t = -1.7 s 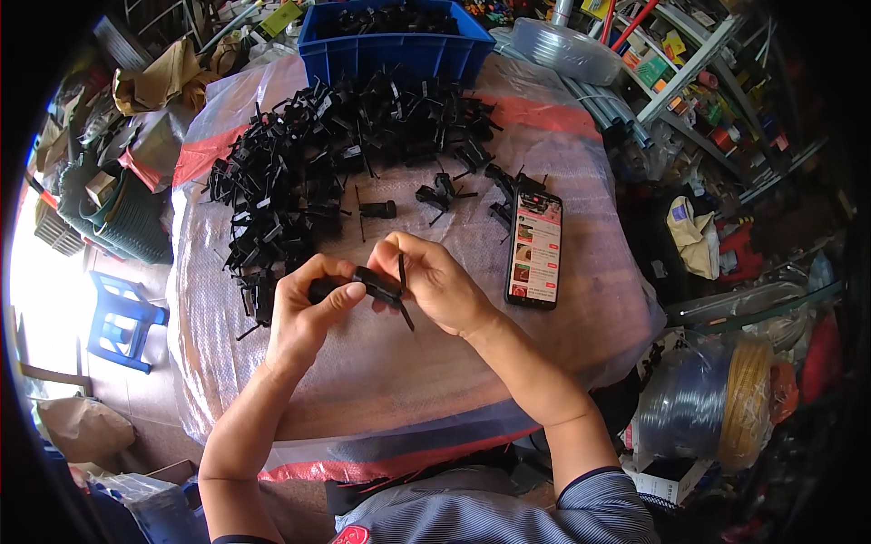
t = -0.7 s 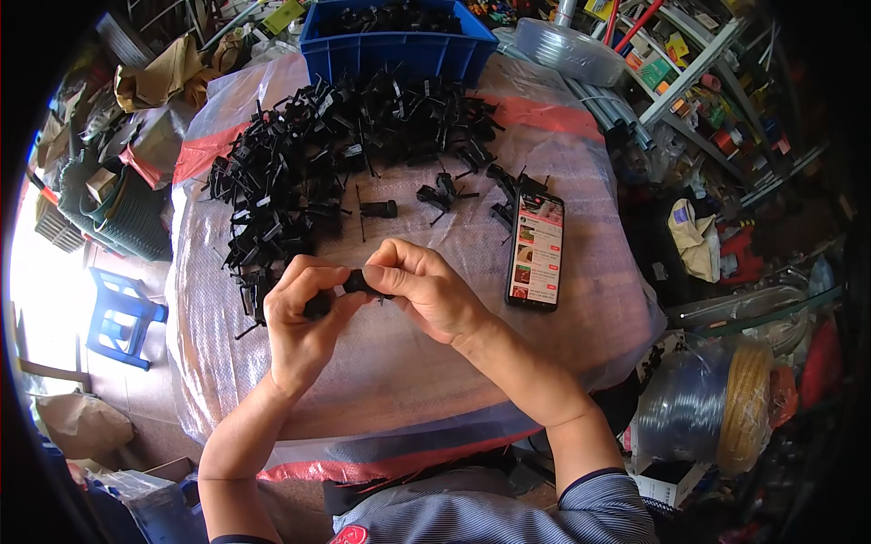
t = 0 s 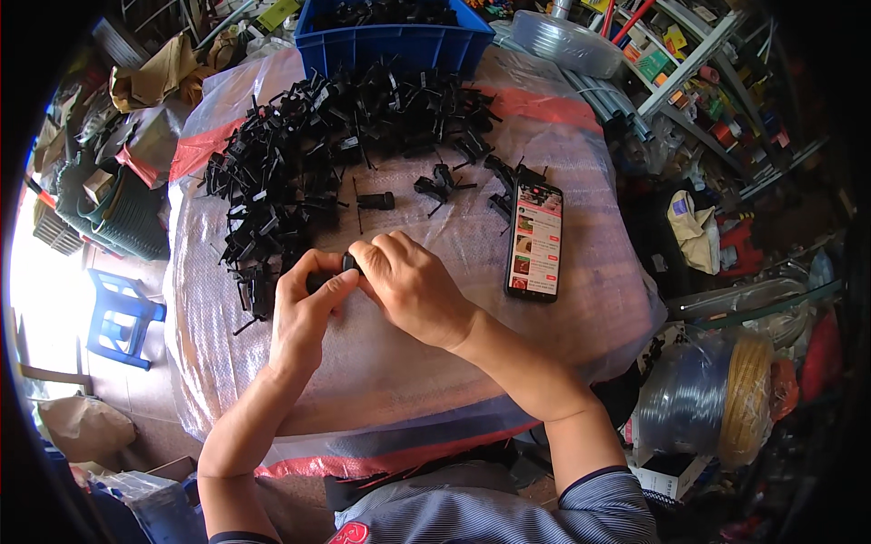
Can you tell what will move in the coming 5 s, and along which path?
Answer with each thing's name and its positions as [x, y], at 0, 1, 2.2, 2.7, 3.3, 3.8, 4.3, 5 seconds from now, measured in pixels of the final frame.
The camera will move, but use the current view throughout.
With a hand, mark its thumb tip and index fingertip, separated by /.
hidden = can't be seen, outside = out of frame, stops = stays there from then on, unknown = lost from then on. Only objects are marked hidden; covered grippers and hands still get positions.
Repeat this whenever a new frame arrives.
black plastic clip with thin prongs: [376, 201] [376, 201] [376, 201] [376, 201] [376, 201] [379, 219] [382, 238] [374, 258]
handful of black plastic clips: [318, 283] [319, 283] hidden [311, 285] [314, 285] [307, 286] [325, 301] [340, 303]
left hand: [353, 271]/[350, 271] [321, 262]/[337, 243] unknown
right hand: [363, 276]/[358, 246] [565, 228]/[559, 215] [557, 237]/[551, 233] [557, 238]/[550, 235] [573, 233]/[560, 232] [381, 217]/[365, 199] [376, 257]/[379, 209] [361, 271]/[375, 239]

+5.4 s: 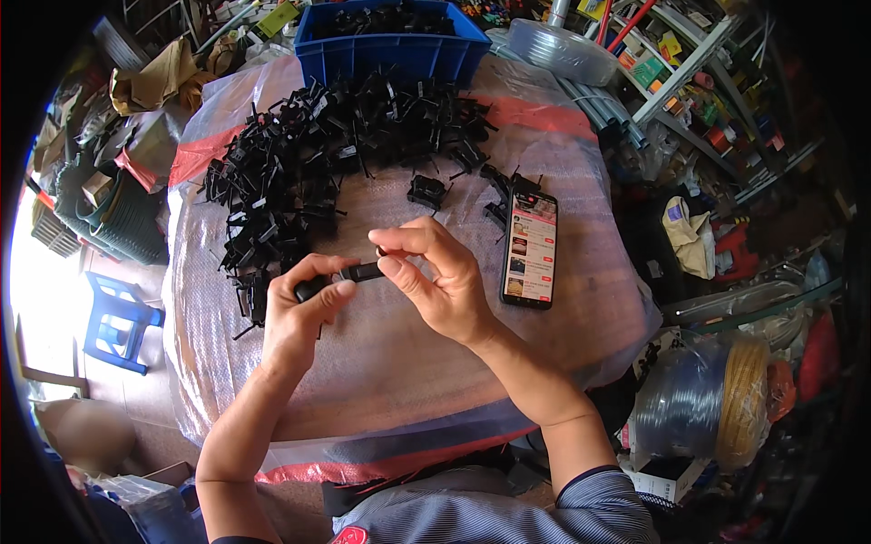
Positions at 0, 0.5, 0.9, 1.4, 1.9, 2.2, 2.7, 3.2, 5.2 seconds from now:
black plastic clip with thin prongs: [362, 272] [352, 283] [353, 290] [352, 282] [334, 270] hidden hidden hidden hidden
black plastic clip with thin prongs: hidden hidden hidden hidden hidden hidden [326, 289] [332, 271] [362, 281]
handful of black plastic clips: [312, 288] [307, 295] [326, 322] [298, 283] [301, 285] [263, 262] [268, 263] [294, 284] [319, 302]
left hand: [357, 289]/[353, 277] [354, 286]/[343, 279] [358, 299]/[350, 286] [330, 263]/[331, 270] [335, 269]/[327, 269] [245, 227]/[251, 227] [259, 233]/[268, 203] [315, 258]/[318, 249] [342, 276]/[342, 268]
right hand: [382, 266]/[377, 240] [365, 282]/[352, 276] [367, 279]/[358, 279] [357, 308]/[348, 254] [345, 288]/[337, 253] [307, 305]/[290, 237] [351, 291]/[350, 283] [357, 299]/[355, 285] [554, 262]/[544, 259]

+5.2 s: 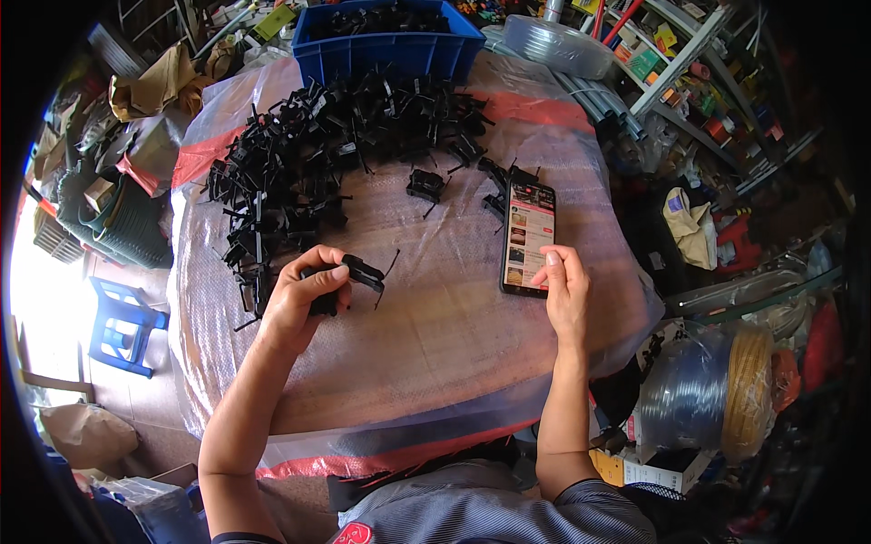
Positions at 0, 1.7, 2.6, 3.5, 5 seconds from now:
black plastic clip with thin prongs: [363, 273] [378, 302] [378, 295] hidden hidden
black plastic clip with thin prongs: [423, 192] [423, 192] [423, 192] [423, 192] [356, 278]
handful of black plastic clips: [321, 295] [346, 325] [342, 304] [292, 276] [324, 303]
left hand: [343, 268]/[343, 261] [383, 312]/[370, 297] [380, 300]/[370, 300] [282, 243]/[297, 233] [355, 285]/[345, 269]
right hand: [554, 252]/[544, 249] [395, 297]/[385, 293] [387, 311]/[382, 283] [560, 237]/[562, 214] [367, 270]/[356, 268]

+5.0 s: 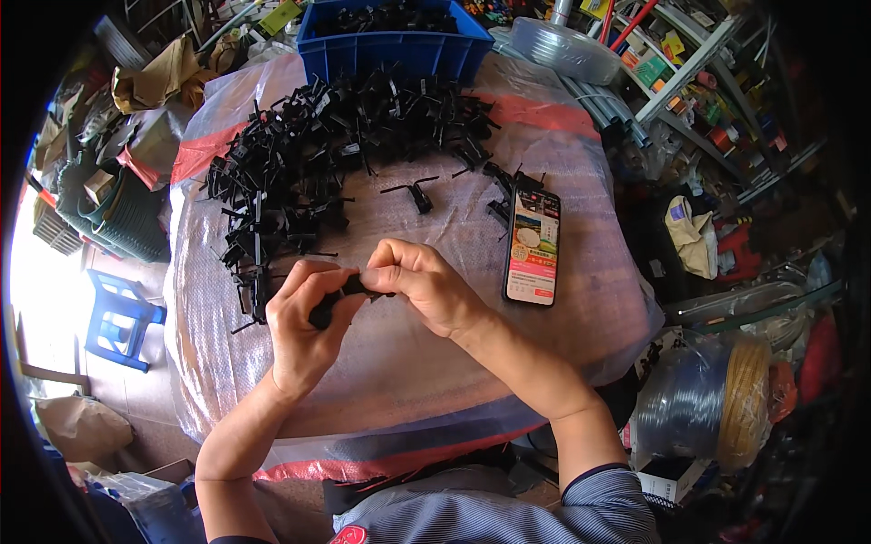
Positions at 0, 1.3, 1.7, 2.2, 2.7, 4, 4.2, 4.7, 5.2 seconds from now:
black plastic clip with thin prongs: [419, 199] [363, 254] [358, 260] [359, 264] [346, 275] [359, 281] [361, 282] [349, 273] [360, 282]
handful of black plastic clips: [324, 310] [291, 279] [336, 315] [328, 304] [304, 298] [315, 299] stops
left hand: [355, 292]/[345, 275] [260, 246]/[297, 224] [340, 279]/[359, 274] [346, 279]/[348, 275] [345, 292]/[334, 275] [346, 289]/[335, 274] [349, 288]/[336, 276] [327, 258]/[335, 271] [358, 287]/[351, 286]
right hand: [368, 277]/[356, 274] [368, 228]/[379, 224] [376, 255]/[388, 246] [374, 250]/[369, 221] [354, 267]/[350, 268] [358, 260]/[355, 275] [357, 258]/[356, 275] [365, 297]/[350, 249] [363, 297]/[358, 271]

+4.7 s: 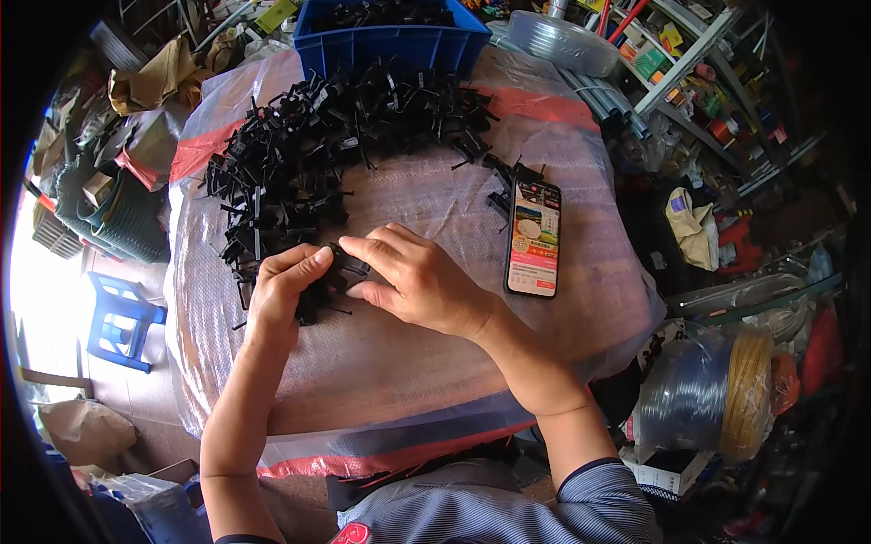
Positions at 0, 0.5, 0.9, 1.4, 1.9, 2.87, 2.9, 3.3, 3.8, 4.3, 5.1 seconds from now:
black plastic clip with thin prongs: [348, 265] [360, 274] [385, 302] [380, 291] [379, 290] hidden hidden hidden hidden hidden hidden
handful of black plastic clips: [316, 291] [321, 290] [338, 311] [341, 305] [333, 306] [407, 100] [414, 67] hidden hidden hidden hidden
black plastic clip with thin prongs: hidden hidden hidden hidden hidden hidden hidden hidden [391, 197] [351, 240] [340, 257]
left hand: [326, 251]/[334, 264] [357, 280]/[350, 279] [369, 300]/[363, 295] [373, 304]/[366, 288] [369, 299]/[363, 288] [313, 271]/[263, 204] [314, 266]/[267, 203] [274, 213]/[237, 186] [301, 210]/[287, 180] [338, 261]/[331, 208] [340, 270]/[338, 243]
right hand: [365, 289]/[348, 241] [362, 289]/[357, 263] [371, 310]/[374, 286] [369, 301]/[383, 289] [369, 298]/[373, 273] [433, 78]/[401, 77] [445, 45]/[412, 44] [365, 25]/[364, 29] [402, 178]/[402, 172] [379, 238]/[360, 204] [352, 247]/[350, 243]

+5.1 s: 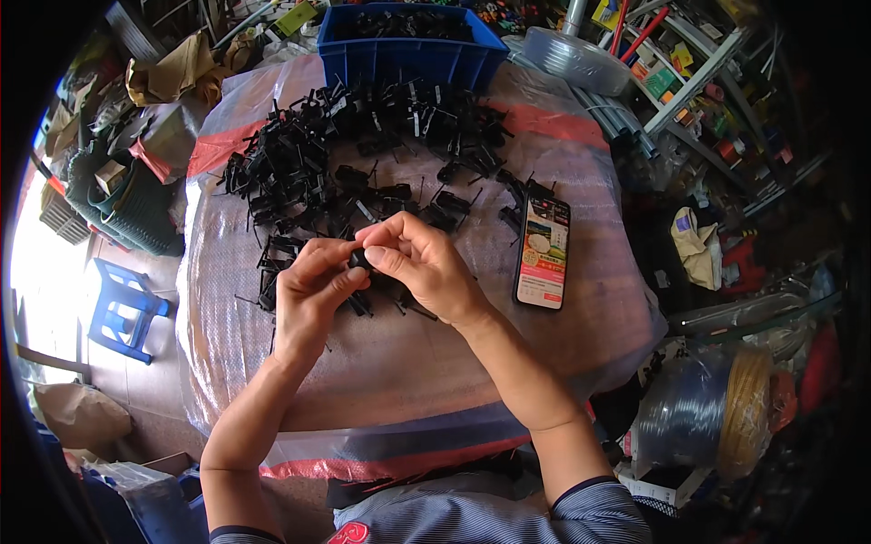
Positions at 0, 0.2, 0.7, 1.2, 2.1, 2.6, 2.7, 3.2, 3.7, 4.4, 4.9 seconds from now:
black plastic clip with thin prongs: [361, 260] [364, 267] [368, 265] [359, 258] [340, 274] [329, 283] [329, 286] [330, 294] [329, 307] hidden hidden
black plastic clip with thin prongs: hidden hidden hidden hidden [404, 271] [372, 260] [377, 266] [370, 271] [366, 277] [379, 284] [346, 259]
left hand: [359, 272]/[359, 246] [360, 282]/[363, 250] [348, 255]/[358, 256] [365, 270]/[360, 264] [384, 297]/[391, 261] [368, 278]/[359, 246] [370, 277]/[363, 247] [376, 287]/[366, 265] [367, 293]/[361, 270] [367, 272]/[371, 278] [343, 259]/[337, 258]
right hand: [373, 250]/[371, 247] [376, 258]/[373, 262] [374, 290]/[368, 241] [377, 272]/[366, 236] [418, 254]/[410, 251] [412, 240]/[392, 243] [410, 249]/[401, 228] [385, 269]/[383, 262] [384, 272]/[377, 265] [380, 293]/[372, 253] [429, 245]/[412, 215]

